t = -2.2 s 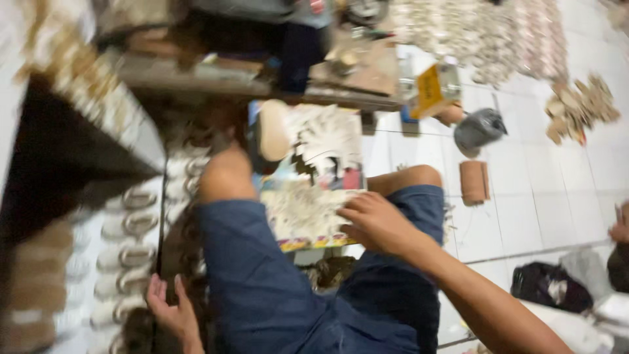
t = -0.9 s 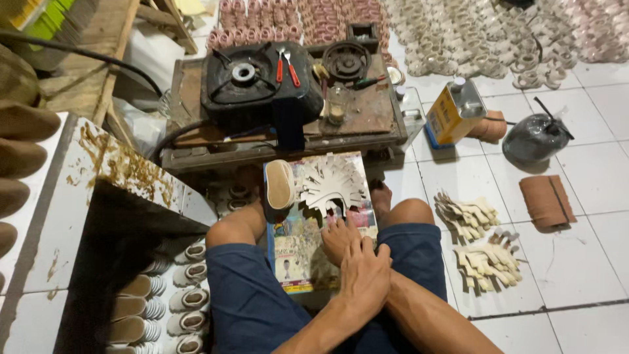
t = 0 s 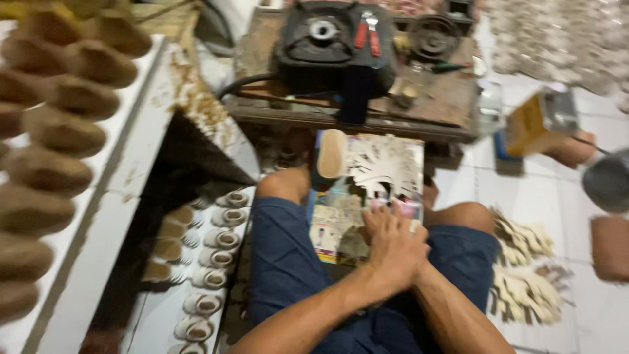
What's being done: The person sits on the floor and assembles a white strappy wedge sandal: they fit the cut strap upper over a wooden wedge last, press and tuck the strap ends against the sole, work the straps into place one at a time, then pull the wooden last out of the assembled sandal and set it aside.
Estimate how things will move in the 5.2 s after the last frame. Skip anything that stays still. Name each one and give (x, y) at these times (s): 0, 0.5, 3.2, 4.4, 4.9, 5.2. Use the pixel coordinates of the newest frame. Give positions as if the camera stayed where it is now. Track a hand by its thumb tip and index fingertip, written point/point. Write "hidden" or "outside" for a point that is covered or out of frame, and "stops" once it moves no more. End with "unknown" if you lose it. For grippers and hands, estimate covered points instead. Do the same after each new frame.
wooden shoe last: hidden hidden hidden (386, 231) (385, 222) (390, 217)
right hand: (362, 228)/(366, 217) (349, 230)/(356, 214) (377, 235)/(375, 212) (392, 222)/(380, 217) (390, 215)/(378, 202) (398, 208)/(379, 203)

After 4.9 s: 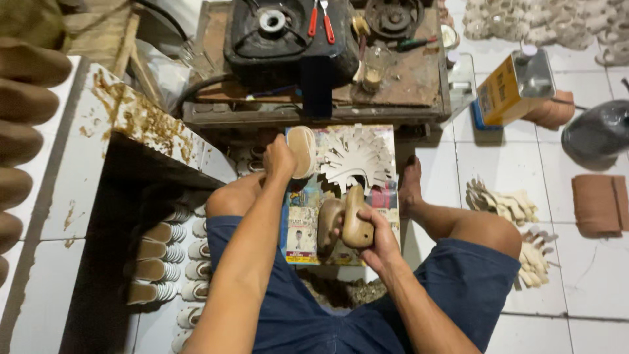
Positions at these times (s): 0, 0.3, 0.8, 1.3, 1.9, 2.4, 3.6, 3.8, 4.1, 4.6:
wooden shoe last: (356, 218) (360, 212) (358, 206) (366, 201) (349, 218) (364, 246) (362, 315) (358, 290) (312, 190) (348, 195)
tan insole with white edge: (301, 150) (300, 149) (298, 152) (296, 175) (342, 213) (360, 240) (368, 312) (363, 286) hidden hidden
left hand: (289, 142)/(287, 137) (297, 141)/(293, 144) (292, 152)/(297, 150) (283, 175)/(291, 176) (354, 242)/(330, 205) (377, 297)/(340, 210) outside/(354, 264) (345, 317)/(346, 238) (320, 203)/(301, 172) (354, 204)/(339, 167)
right hand: (359, 211)/(348, 198) (366, 202)/(349, 198) (367, 199)/(353, 193) (373, 200)/(361, 192) (353, 246)/(367, 211) (370, 281)/(394, 258) (390, 295)/(352, 272) (382, 260)/(357, 254) (359, 185)/(356, 169) (347, 156)/(348, 151)

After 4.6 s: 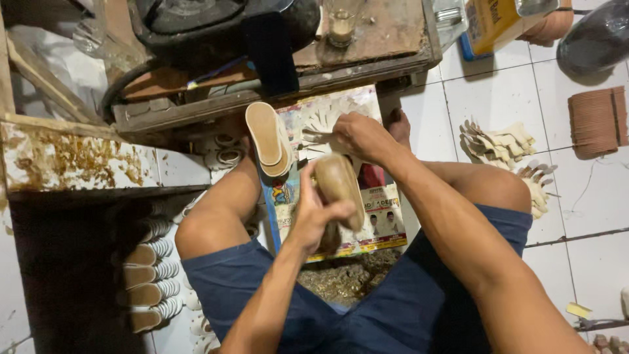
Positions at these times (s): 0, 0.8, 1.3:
wooden shoe last: (339, 189) (357, 192) (373, 236)
cut strap upper, white with tan underside: (334, 140) (423, 196) (440, 236)
left hand: (349, 203)/(321, 152) (383, 238)/(325, 151) (406, 305)/(332, 196)
right hand: (327, 136)/(327, 128) (384, 237)/(400, 199) (380, 272)/(412, 242)

